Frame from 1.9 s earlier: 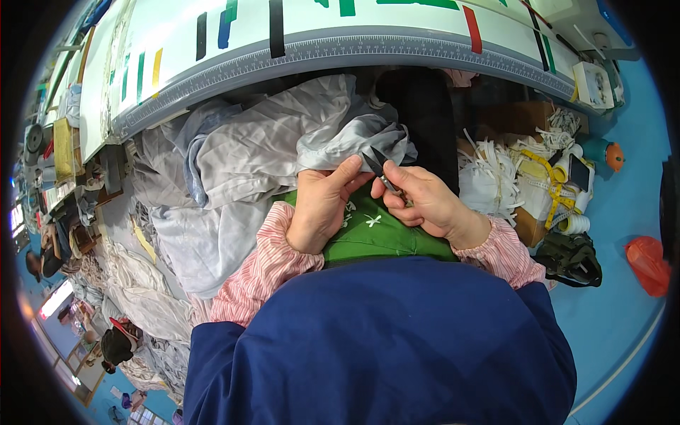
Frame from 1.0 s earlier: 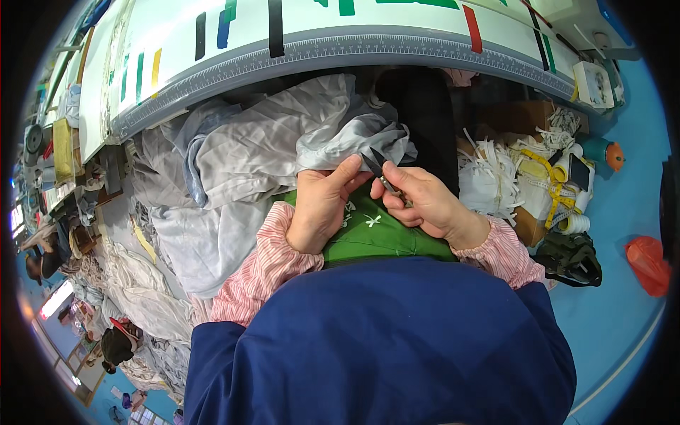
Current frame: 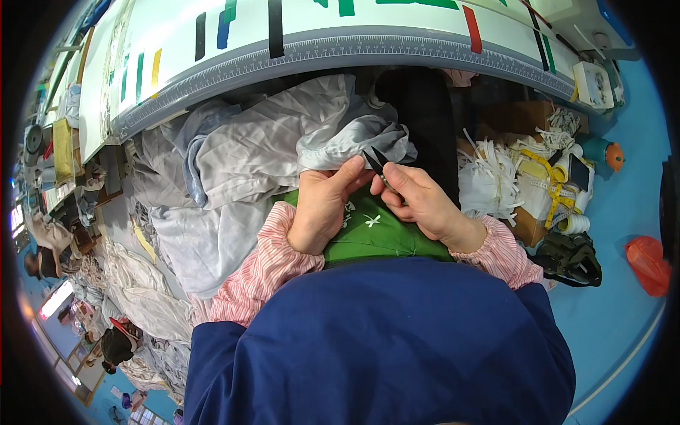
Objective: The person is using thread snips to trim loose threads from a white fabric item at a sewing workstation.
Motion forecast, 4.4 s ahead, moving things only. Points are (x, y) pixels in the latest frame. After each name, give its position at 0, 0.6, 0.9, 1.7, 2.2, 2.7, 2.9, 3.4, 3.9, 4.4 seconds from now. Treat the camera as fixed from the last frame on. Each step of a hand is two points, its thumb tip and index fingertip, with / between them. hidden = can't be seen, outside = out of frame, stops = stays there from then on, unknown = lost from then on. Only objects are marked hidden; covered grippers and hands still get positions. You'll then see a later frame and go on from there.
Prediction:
black thread snips: (384, 175) (387, 177) (387, 176) (385, 176) (385, 175) (385, 175) (385, 175) (384, 177) (385, 182) (384, 158)
right hand: (390, 164)/(377, 193) (395, 159)/(378, 193) (396, 155)/(382, 192) (396, 150)/(380, 195) unknown

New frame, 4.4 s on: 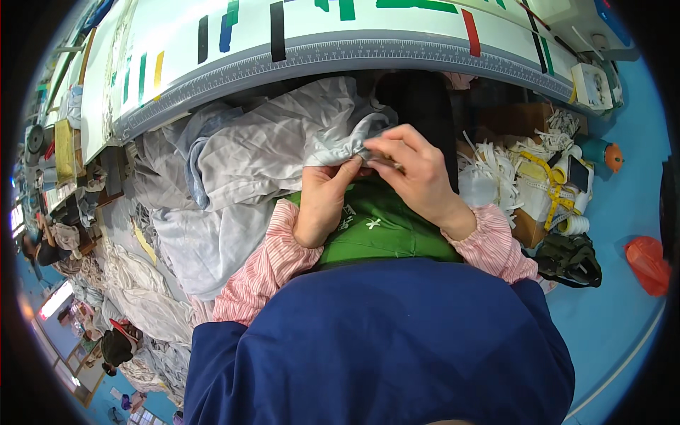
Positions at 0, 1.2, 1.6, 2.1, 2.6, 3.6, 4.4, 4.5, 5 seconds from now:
black thread snips: (385, 160) (384, 168) (406, 158) (390, 203) (395, 187) (394, 186) (399, 164) (395, 167) (385, 179)
pale grey-white fabric item: (291, 140) (285, 136) (290, 136) (299, 144) (302, 145) (281, 146) (261, 157) (264, 161) (278, 166)
left hand: (355, 158)/(360, 147) (285, 141)/(295, 139) (235, 133)/(244, 127) (228, 154)/(232, 150) (233, 171)/(240, 161) (174, 192)/(175, 177) (148, 230)/(146, 217) (158, 237)/(156, 225) (205, 227)/(206, 214)
right hand: (376, 161)/(378, 151) (376, 174)/(376, 145) (407, 157)/(403, 148) (399, 189)/(394, 178) (400, 183)/(393, 174) (400, 171)/(398, 167) (401, 153)/(406, 152) (402, 154)/(404, 154) (394, 164)/(388, 161)

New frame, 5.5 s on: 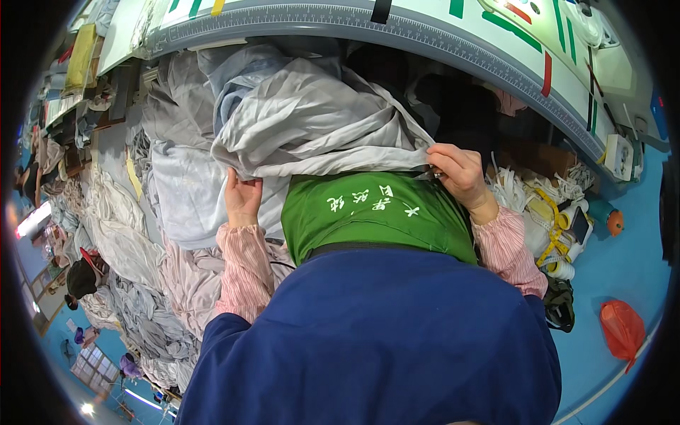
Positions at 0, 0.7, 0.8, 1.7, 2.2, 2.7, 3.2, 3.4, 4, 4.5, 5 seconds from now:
black thread snips: (433, 173) (432, 174) (428, 176) (306, 110) (448, 118) (431, 124) (426, 131) (431, 128) (427, 151) (410, 171) (408, 176)
pale grey-white fabric item: (319, 127) (300, 126) (282, 131) (122, 231) (231, 162) (248, 154) (243, 154) (245, 157) (250, 149) (273, 155) (280, 160)
left hand: (224, 168)/(235, 158) (159, 174)/(167, 160) (126, 184)/(133, 167) unknown
right hand: (437, 162)/(434, 157) (434, 166)/(434, 157) (429, 173)/(427, 163) (295, 131)/(294, 122) (432, 132)/(430, 140) (417, 126)/(420, 140) (398, 150)/(401, 146) (408, 143)/(410, 146) (422, 145)/(420, 139) (417, 157)/(413, 151) (416, 164)/(412, 159)

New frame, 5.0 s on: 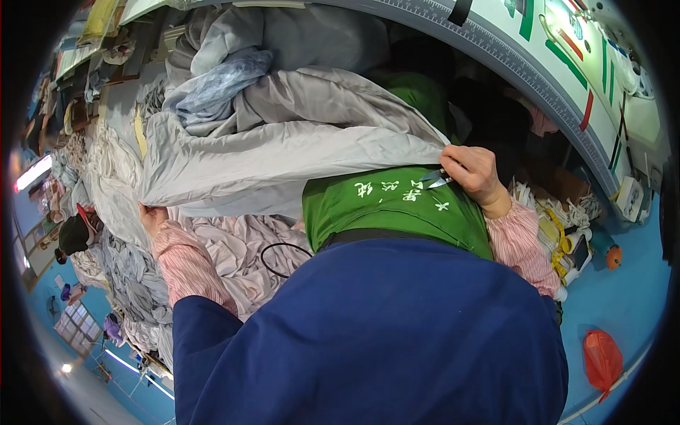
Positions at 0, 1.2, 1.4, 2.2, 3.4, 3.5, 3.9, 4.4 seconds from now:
black thread snips: (441, 176) (399, 148) (382, 148) (489, 116) (375, 166) (377, 176) (390, 178) (406, 169)
pale grey-white fabric item: (303, 138) (236, 153) (233, 153) (275, 117) (269, 140) (267, 141) (273, 136) (276, 132)
left hand: (136, 204)/(139, 197) (101, 213)/(104, 194) (97, 212)/(99, 196) (195, 154)/(203, 140) (273, 176)/(280, 166) (269, 172)/(275, 164) (233, 156)/(236, 156) (197, 159)/(205, 152)
right hand: (449, 166)/(447, 160) (403, 155)/(396, 138) (391, 155)/(382, 141) (478, 115)/(483, 102) (377, 152)/(359, 144) (378, 157)/(363, 150) (391, 167)/(376, 156) (410, 156)/(394, 144)

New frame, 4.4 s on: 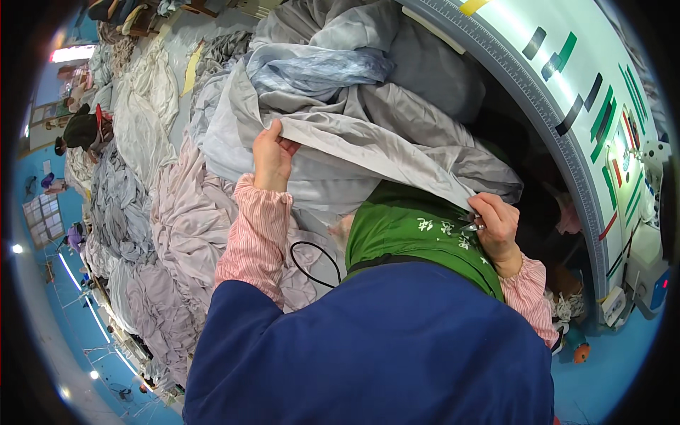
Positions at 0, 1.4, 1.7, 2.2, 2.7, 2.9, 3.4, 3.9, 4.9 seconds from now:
black thread snips: (474, 223) (470, 234) (471, 234) (476, 229) (494, 210) (495, 209) (494, 211) (483, 200) (423, 191)
pale grey-white fabric item: (377, 140) (391, 148) (390, 148) (391, 146) (383, 143) (379, 144) (381, 143) (385, 140) (387, 136)
left hand: (275, 121)/(285, 119) (251, 137)/(260, 122) (254, 136)/(262, 123) (259, 137)/(268, 126) (296, 147)/(296, 144) (318, 149)/(321, 146) (373, 165)/(373, 166) (383, 164)/(389, 161) (397, 169)/(400, 160)
right hand: (479, 214)/(475, 200) (475, 219)/(472, 209) (476, 219)/(473, 209) (481, 213)/(477, 205) (487, 204)/(485, 196) (488, 206)/(486, 197) (488, 209)/(485, 200) (470, 207)/(466, 196) (430, 173)/(412, 209)

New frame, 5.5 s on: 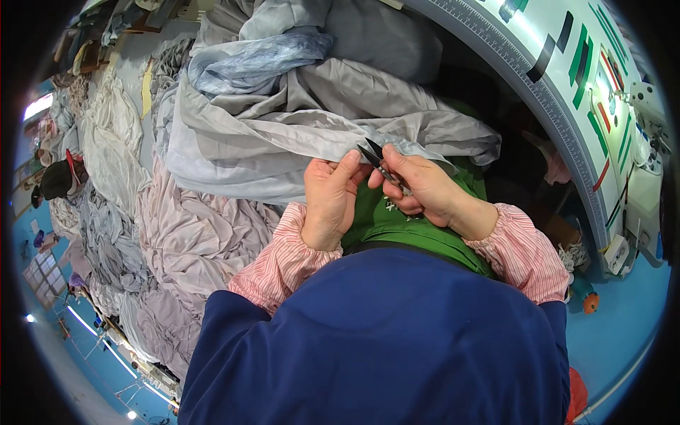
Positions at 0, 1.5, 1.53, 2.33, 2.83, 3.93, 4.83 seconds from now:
black thread snips: (385, 168) (397, 168) (396, 171) (439, 199) (452, 205) (472, 192) (446, 183)
pale grey-white fabric item: (335, 115) (334, 114) (335, 114) (348, 120) (348, 126) (374, 127) (379, 126)
left hand: (354, 151)/(358, 140) (339, 147)/(348, 139) (337, 147)/(346, 139) (284, 136)/(299, 125) (386, 161)/(394, 157) (418, 159)/(423, 158) (416, 160)/(426, 163)
right hand: (390, 145)/(378, 186) (398, 161)/(395, 149) (401, 162)/(396, 151) (447, 183)/(442, 175) (454, 192)/(450, 182) (459, 186)/(454, 179) (453, 175)/(436, 201)

